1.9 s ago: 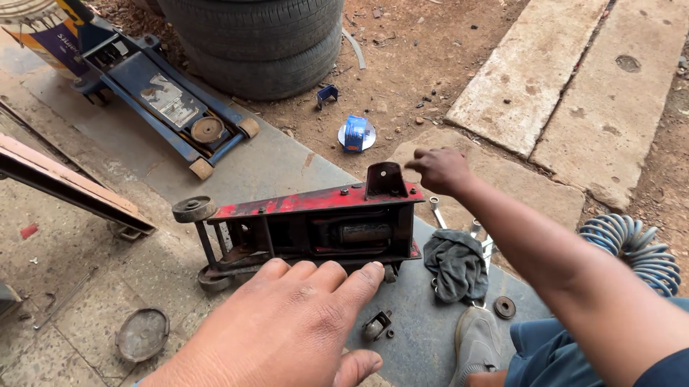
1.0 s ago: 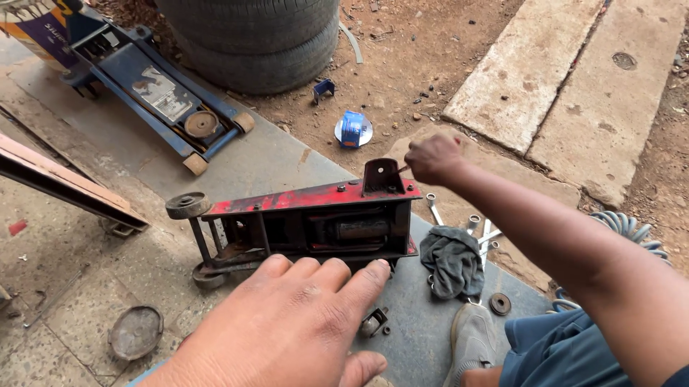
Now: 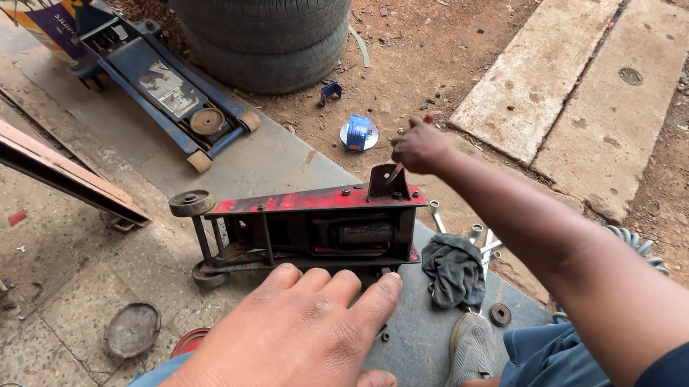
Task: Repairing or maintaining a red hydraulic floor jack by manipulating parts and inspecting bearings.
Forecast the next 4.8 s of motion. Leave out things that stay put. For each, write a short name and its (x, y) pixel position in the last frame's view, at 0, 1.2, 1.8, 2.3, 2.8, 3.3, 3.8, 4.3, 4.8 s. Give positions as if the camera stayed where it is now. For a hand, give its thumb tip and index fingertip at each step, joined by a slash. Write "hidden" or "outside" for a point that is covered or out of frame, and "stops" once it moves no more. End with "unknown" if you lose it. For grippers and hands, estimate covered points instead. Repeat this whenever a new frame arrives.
red-handled screwdriver: (408, 154) (396, 152) (391, 152) (391, 151) (398, 145) (389, 156) (390, 158) (396, 157) (398, 157)
left hand: outside/(385, 280) (368, 356)/(396, 288) (365, 347)/(395, 288) (373, 370)/(389, 278) (378, 386)/(385, 277) (379, 385)/(387, 276) (383, 386)/(392, 278) (379, 382)/(384, 274) (375, 380)/(381, 272)
right hand: (397, 157)/(407, 165) (393, 165)/(398, 163) (390, 164)/(398, 159) (384, 164)/(391, 162) (392, 160)/(398, 157) (383, 172)/(388, 167) (384, 169)/(389, 164) (388, 170)/(391, 167) (387, 170)/(395, 166)

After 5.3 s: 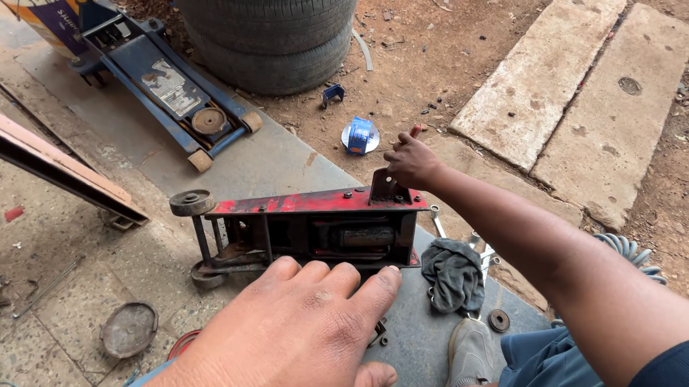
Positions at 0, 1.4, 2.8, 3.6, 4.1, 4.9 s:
red-handled screwdriver: (403, 161) (397, 165) (405, 168) (398, 167) (425, 197) (416, 198)
left hand: (382, 383)/(388, 274) outside/(396, 277) outside/(401, 277) (396, 386)/(404, 278) (396, 385)/(405, 277) (403, 383)/(410, 274)
right hand: (397, 173)/(406, 174) (396, 182)/(402, 176) (403, 183)/(399, 179) (390, 187)/(398, 184) (415, 206)/(401, 204) (407, 207)/(408, 203)

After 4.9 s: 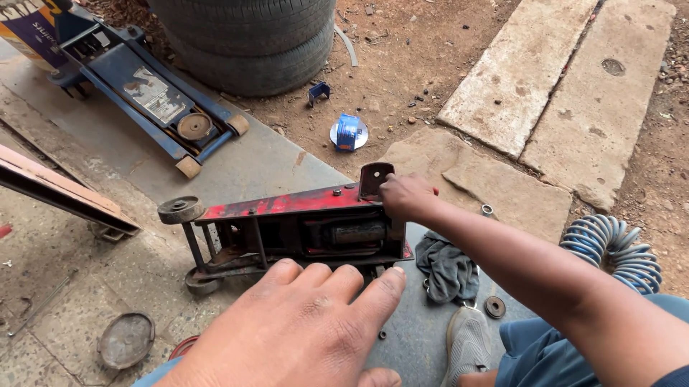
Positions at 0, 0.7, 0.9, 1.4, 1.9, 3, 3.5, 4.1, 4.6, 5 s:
red-handled screwdriver: (402, 193) (403, 192) (403, 193) (407, 191) (419, 192) (426, 196) (413, 195) stops
left hand: (382, 381)/(388, 271) (380, 378)/(389, 273) (379, 378)/(382, 271) (380, 375)/(384, 266) (377, 380)/(384, 268) (381, 386)/(391, 273) stops
right hand: (393, 202)/(395, 199) (391, 197)/(393, 196) (390, 198)/(390, 196) (392, 198)/(391, 194) (406, 201)/(404, 204) (415, 202)/(410, 202) (403, 201)/(401, 201) (407, 199)/(411, 200) stops

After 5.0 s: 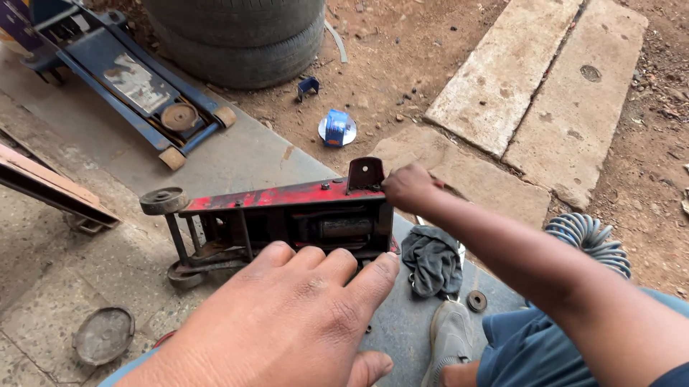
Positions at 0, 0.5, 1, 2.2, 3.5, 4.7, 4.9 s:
red-handled screwdriver: (406, 186) (392, 183) (418, 185) (438, 182) (436, 185) (444, 180) (448, 176)
left hand: (373, 371)/(384, 265) (378, 371)/(387, 264) (369, 370)/(380, 263) (407, 354)/(410, 257) (414, 275)/(421, 199) (406, 285)/(415, 208) (405, 287)/(411, 209)
right hand: (400, 190)/(405, 193) (386, 183)/(385, 184) (413, 182)/(420, 189) (426, 181)/(423, 188) (421, 185)/(416, 187) (426, 182)/(423, 184) (431, 173)/(430, 183)

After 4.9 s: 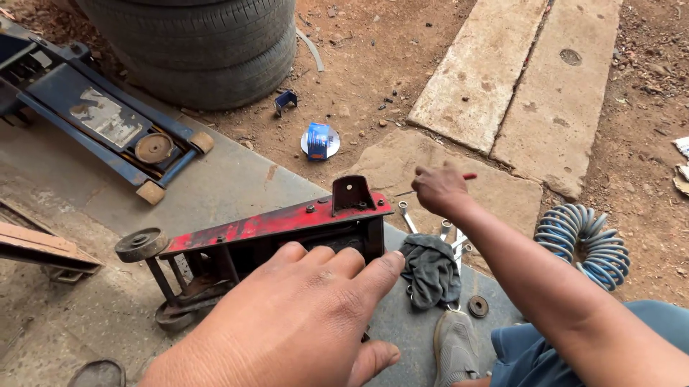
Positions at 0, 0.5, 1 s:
red-handled screwdriver: (433, 187) (424, 187) (400, 168)
right hand: (415, 186)/(415, 195) (406, 190)/(408, 196) (384, 177)/(397, 185)

